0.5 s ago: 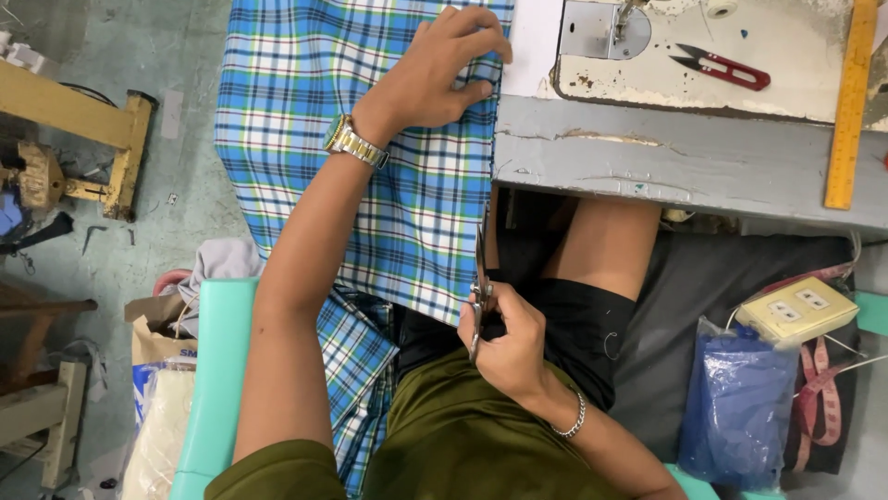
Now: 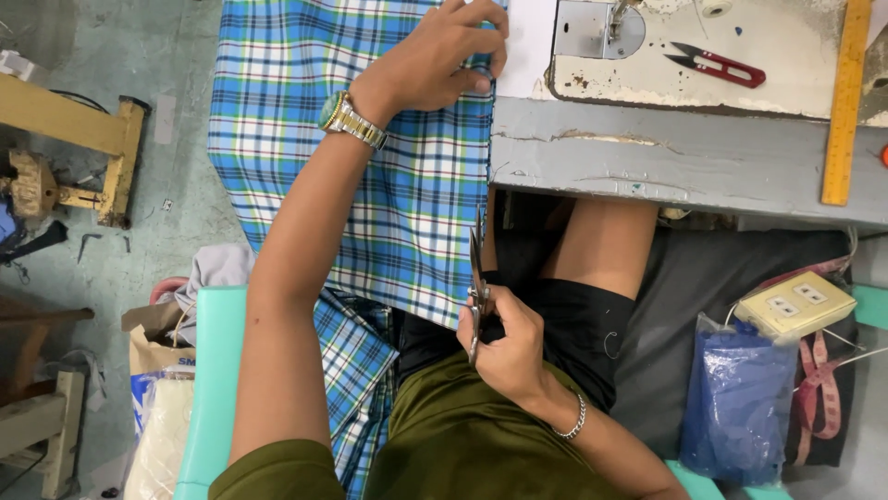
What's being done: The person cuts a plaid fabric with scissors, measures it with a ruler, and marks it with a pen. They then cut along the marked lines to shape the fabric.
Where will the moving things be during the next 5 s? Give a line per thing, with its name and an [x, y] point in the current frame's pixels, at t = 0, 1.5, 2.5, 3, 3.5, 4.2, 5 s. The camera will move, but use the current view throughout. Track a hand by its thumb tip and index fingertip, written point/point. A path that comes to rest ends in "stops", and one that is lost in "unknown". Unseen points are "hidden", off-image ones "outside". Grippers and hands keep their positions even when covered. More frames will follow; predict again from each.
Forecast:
blue plaid fabric: [354, 118] [352, 113] [356, 111] [355, 117] [353, 120] [351, 125] [338, 101]
large metal scissors: [477, 292] [463, 296] [466, 295] [463, 297] [461, 297] [459, 294] [525, 202]
left hand: [486, 82]/[489, 77] [478, 91]/[487, 84] [488, 79]/[492, 72] [497, 165]/[459, 147] [495, 173]/[469, 156] [466, 191]/[470, 178] [442, 143]/[448, 159]
right hand: [464, 306]/[470, 301] [457, 311]/[464, 295] [459, 310]/[463, 296] [457, 313]/[462, 299] [455, 315]/[459, 301] [448, 308]/[454, 294] [488, 241]/[517, 232]

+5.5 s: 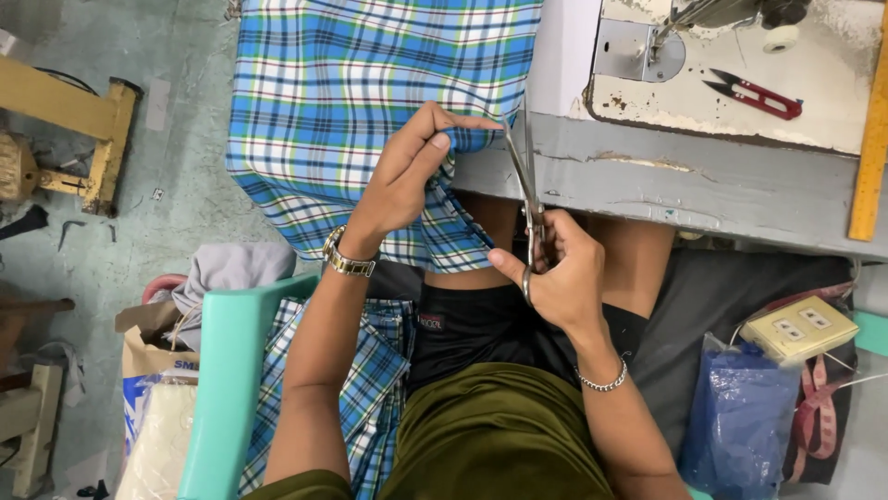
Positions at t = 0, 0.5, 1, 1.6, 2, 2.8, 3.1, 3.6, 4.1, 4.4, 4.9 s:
blue plaid fabric: [375, 111] [363, 114] [360, 117] [358, 119] [359, 118] [371, 113] [373, 118] [373, 127] stops
large metal scissors: [531, 208] [516, 197] [513, 197] [513, 196] [507, 197] [559, 212] [562, 236] [560, 263] [584, 275] [579, 285] [569, 257]
left hand: [444, 128]/[457, 157] [421, 122]/[435, 147] [428, 121]/[426, 147] [428, 116]/[433, 142] [431, 115]/[446, 139] [461, 168]/[472, 177] [492, 204]/[495, 206] [477, 207]/[491, 215] [468, 207]/[490, 220] [466, 206]/[487, 216] [470, 203]/[484, 213]
right hand: [494, 251]/[530, 236] [478, 245]/[516, 227] [475, 245]/[507, 223] [479, 248]/[518, 242] [490, 235]/[523, 250] [516, 251]/[538, 243] [524, 275]/[544, 266] [549, 305]/[528, 274] [629, 338]/[530, 269] [601, 360]/[532, 273] [542, 312]/[556, 262]

